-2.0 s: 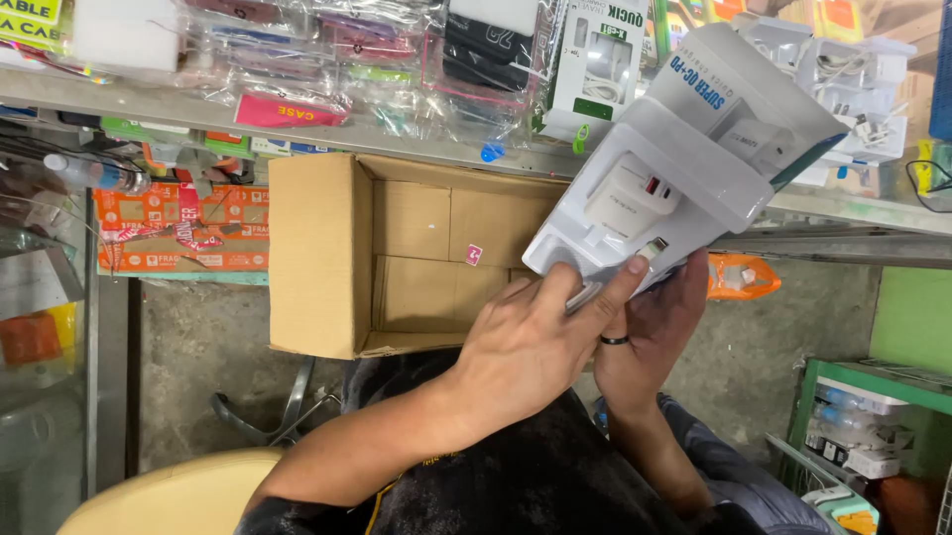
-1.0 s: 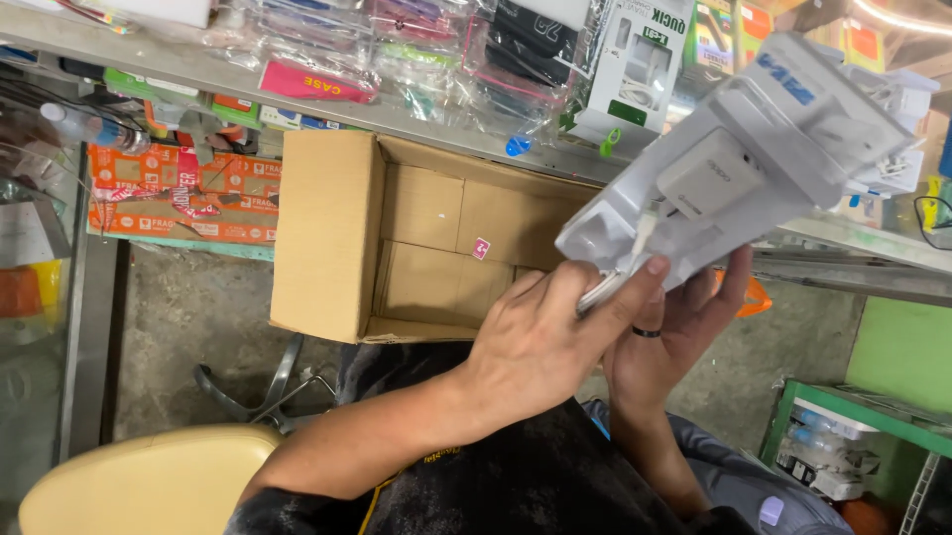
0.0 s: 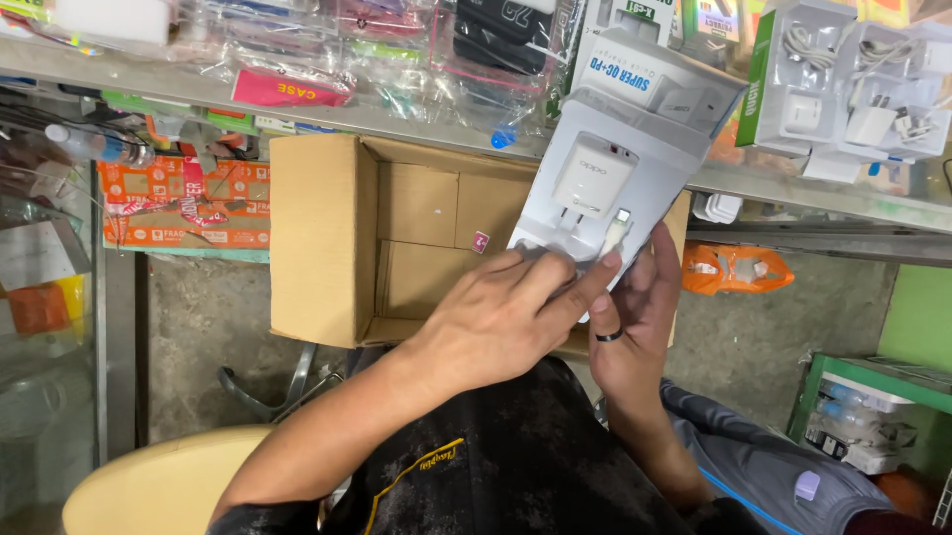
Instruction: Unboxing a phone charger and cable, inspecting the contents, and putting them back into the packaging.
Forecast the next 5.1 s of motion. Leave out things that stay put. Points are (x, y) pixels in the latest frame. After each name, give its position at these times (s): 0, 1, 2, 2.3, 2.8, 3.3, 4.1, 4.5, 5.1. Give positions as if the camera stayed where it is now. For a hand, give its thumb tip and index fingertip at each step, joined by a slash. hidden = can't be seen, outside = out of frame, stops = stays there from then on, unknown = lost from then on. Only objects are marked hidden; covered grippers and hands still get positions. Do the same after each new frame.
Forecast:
white plastic tray with large charger and cable: (602, 201) (604, 203) (636, 202) (636, 209) (625, 213) (631, 223) (529, 199) (591, 258) (619, 313)
blue and white 120W charger box: (647, 104) (653, 108) (672, 90) (670, 90) (661, 89) (684, 95) (695, 153) (710, 161) (665, 165)
left hand: (566, 312)/(613, 257) (573, 329)/(623, 250) (550, 310)/(587, 272) (562, 305)/(593, 274) (567, 297)/(574, 270) (579, 292)/(555, 223) (495, 266)/(491, 211) (527, 312)/(535, 255) (544, 339)/(559, 269)
right hand: (595, 294)/(658, 225) (602, 296)/(662, 236) (649, 285)/(685, 212) (656, 289)/(684, 214) (649, 302)/(673, 221) (688, 308)/(690, 239) (689, 243)/(680, 193) (713, 233)/(659, 194) (752, 246)/(690, 205)

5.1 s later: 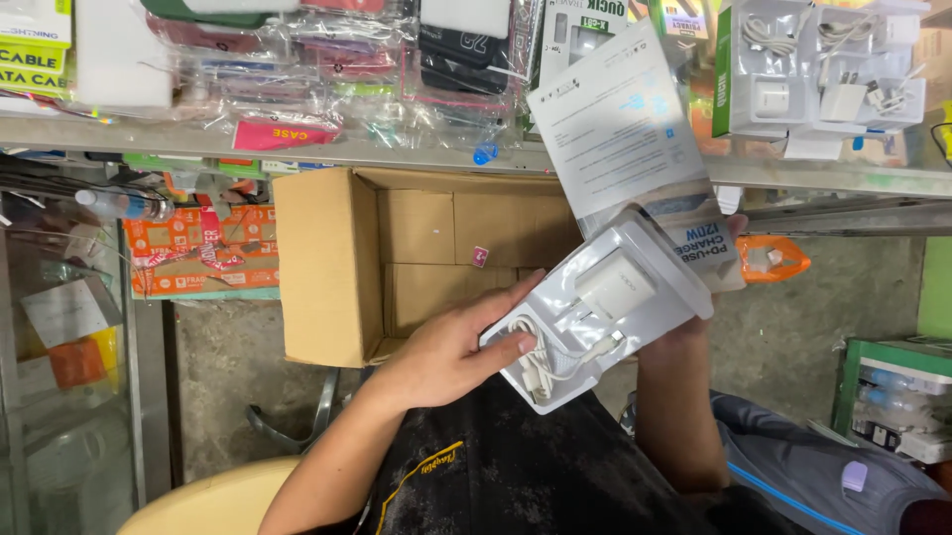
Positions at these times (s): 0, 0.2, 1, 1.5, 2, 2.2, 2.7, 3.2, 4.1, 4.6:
white plastic tray with large charger and cable: (598, 309) (586, 311) (571, 320) (556, 309) (547, 289) (559, 297) (561, 300) (561, 301) (575, 308) (569, 312)
blue and white 120W charger box: (632, 163) (603, 152) (606, 128) (641, 116) (673, 114) (647, 116) (627, 115) (695, 141) (732, 175) (752, 187)
left hand: (530, 343)/(539, 274) (522, 344)/(532, 274) (513, 344)/(524, 286) (499, 332)/(508, 281) (489, 317)/(490, 262) (502, 321)/(501, 264) (504, 321)/(498, 264) (504, 323)/(497, 267) (526, 333)/(521, 271) (516, 326)/(514, 271)
right hand: (725, 230)/(662, 198) (740, 240)/(650, 224) (668, 217)/(627, 187) (648, 227)/(658, 176) (653, 228)/(654, 189) (650, 219)/(658, 183) (664, 224)/(660, 219) (640, 262)/(665, 268) (736, 270)/(677, 205) (719, 282)/(674, 220)

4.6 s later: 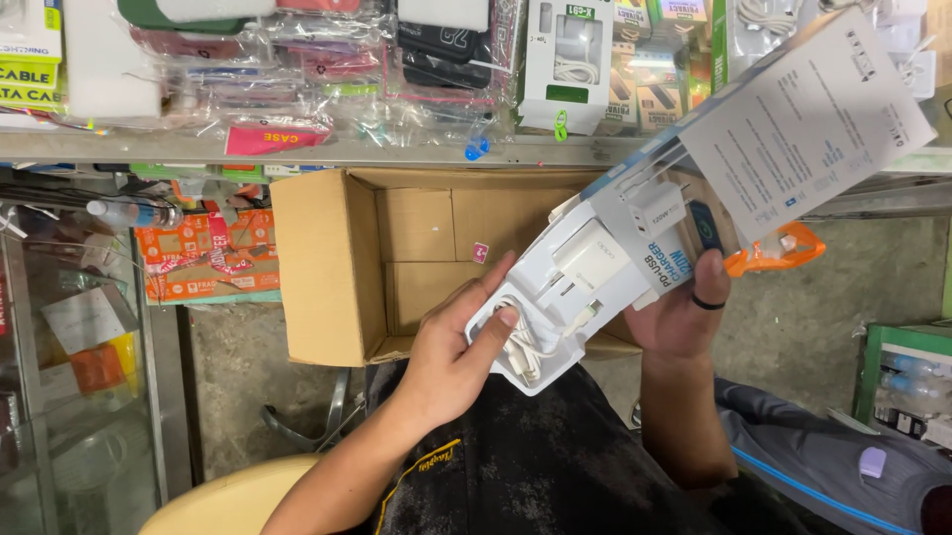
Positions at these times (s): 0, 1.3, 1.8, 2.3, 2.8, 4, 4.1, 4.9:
white plastic tray with large charger and cable: (565, 297) (567, 293) (563, 305) (582, 326) (581, 319) (575, 296) (586, 300) hidden
blue and white 120W charger box: (751, 163) (707, 164) (674, 174) (654, 169) (646, 171) (617, 199) (617, 198) (597, 207)
left hand: (512, 312)/(510, 257) (509, 343)/(566, 293) (513, 342)/(542, 260) (564, 382)/(560, 273) (553, 364)/(543, 257) (567, 315)/(534, 230) (568, 319)/(543, 228) (565, 284)/(533, 239)
right hand: (719, 262)/(673, 202) (712, 246)/(664, 188) (678, 257)/(626, 198) (688, 232)/(634, 202) (670, 236)/(628, 206) (654, 247)/(614, 220) (667, 245)/(623, 215) (635, 253)/(588, 227)

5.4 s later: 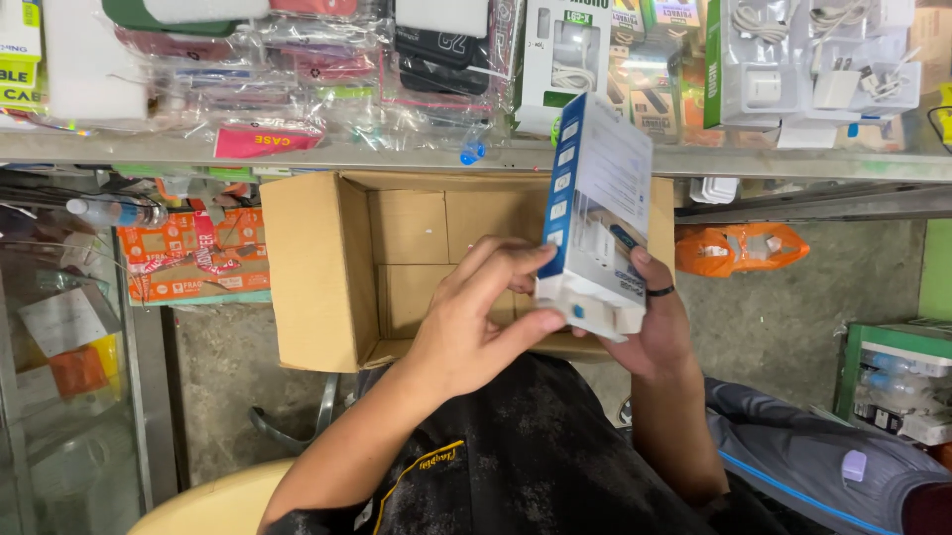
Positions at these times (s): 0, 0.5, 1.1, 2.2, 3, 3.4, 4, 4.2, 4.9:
blue and white 120W charger box: (598, 213) (589, 223) (584, 227) (588, 201) (608, 200) (613, 191) (615, 173) (618, 172) (619, 198)
left hand: (560, 318)/(550, 250) (559, 326)/(562, 266) (559, 347)/(549, 278) (544, 324)/(551, 284) (548, 330)/(560, 317) (539, 309)/(563, 310) (557, 283)/(557, 254) (548, 273)/(559, 254) (535, 284)/(530, 258)
right hand: (645, 254)/(592, 227) (637, 260)/(603, 233) (627, 329)/(633, 277) (641, 323)/(615, 275) (647, 336)/(637, 276) (646, 315)/(641, 260) (640, 293)/(635, 244) (639, 289)/(636, 243) (604, 338)/(621, 276)

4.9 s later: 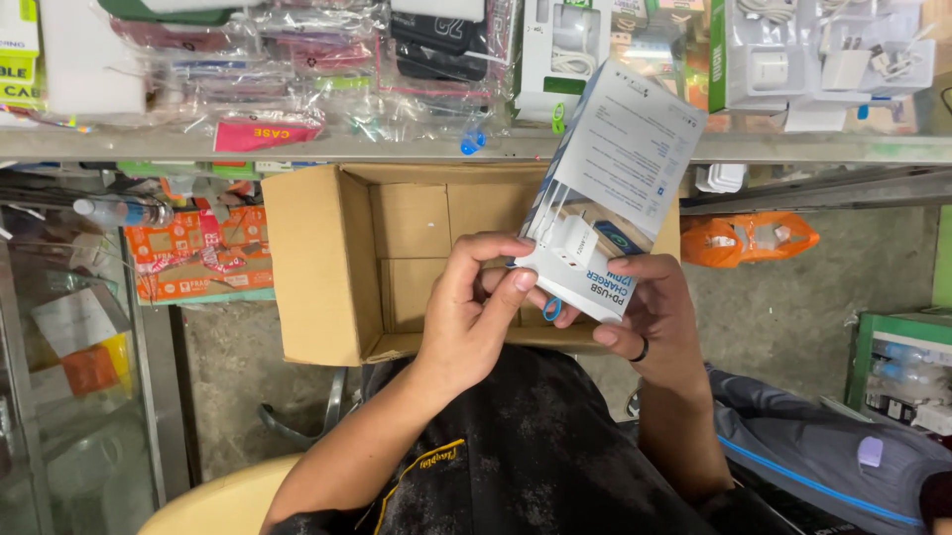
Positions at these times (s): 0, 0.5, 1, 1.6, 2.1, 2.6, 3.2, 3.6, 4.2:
blue and white 120W charger box: (613, 190) (618, 192) (614, 189) (621, 184) (613, 189) (628, 173) (613, 181) (607, 181) (606, 176)
left hand: (527, 279)/(523, 252) (550, 293)/(536, 261) (578, 312)/(561, 250) (605, 319)/(572, 239) (593, 312)/(563, 236) (587, 298)/(562, 231) (597, 315)/(569, 238) (585, 299)/(554, 246) (546, 259)/(535, 205)
right hand: (597, 334)/(615, 270) (615, 314)/(620, 268) (601, 324)/(612, 266) (608, 302)/(615, 259) (615, 306)/(611, 261) (604, 306)/(609, 263) (609, 301)/(613, 255) (598, 303)/(602, 265) (611, 283)/(654, 209)

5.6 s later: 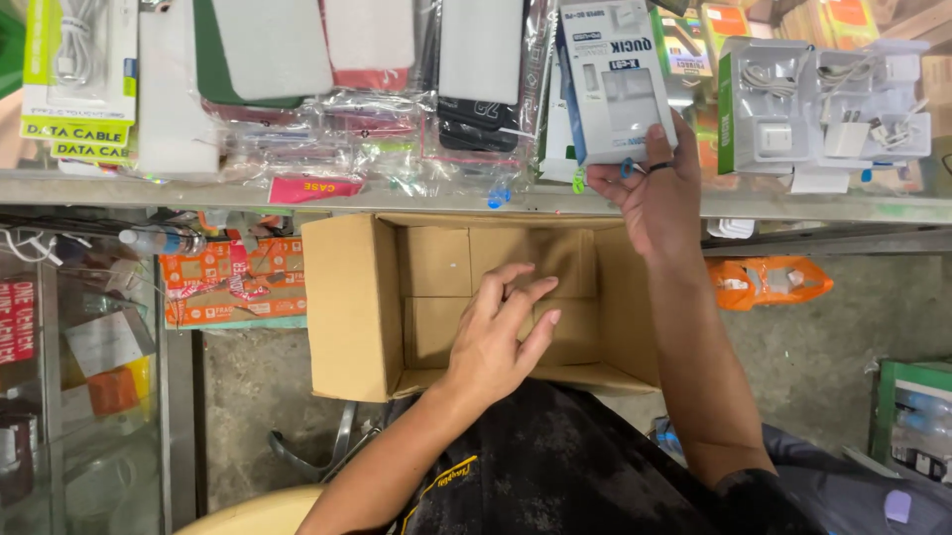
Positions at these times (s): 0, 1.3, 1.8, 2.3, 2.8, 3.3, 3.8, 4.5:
white plastic tray with small charger and cable: (772, 104) (758, 98) (763, 96) (749, 103) (688, 157) (670, 208) (642, 258) (571, 261)
green and white charger box: (726, 113) (726, 113) (731, 92) (757, 47) (696, 89) (694, 146) stops
left hand: (554, 318)/(549, 282) (564, 327)/(563, 299) (567, 327)/(563, 301) (571, 332)/(570, 305) (577, 322)/(574, 297) (646, 247)/(632, 233) (601, 309)/(602, 278) (557, 350)/(565, 316)
right hand: (664, 128)/(657, 108) (714, 160)/(766, 132) (705, 159)/(771, 130) (697, 168)/(754, 136) (649, 220)/(696, 193) (635, 259)/(684, 249) (712, 312)/(727, 276) (592, 269)/(581, 237)

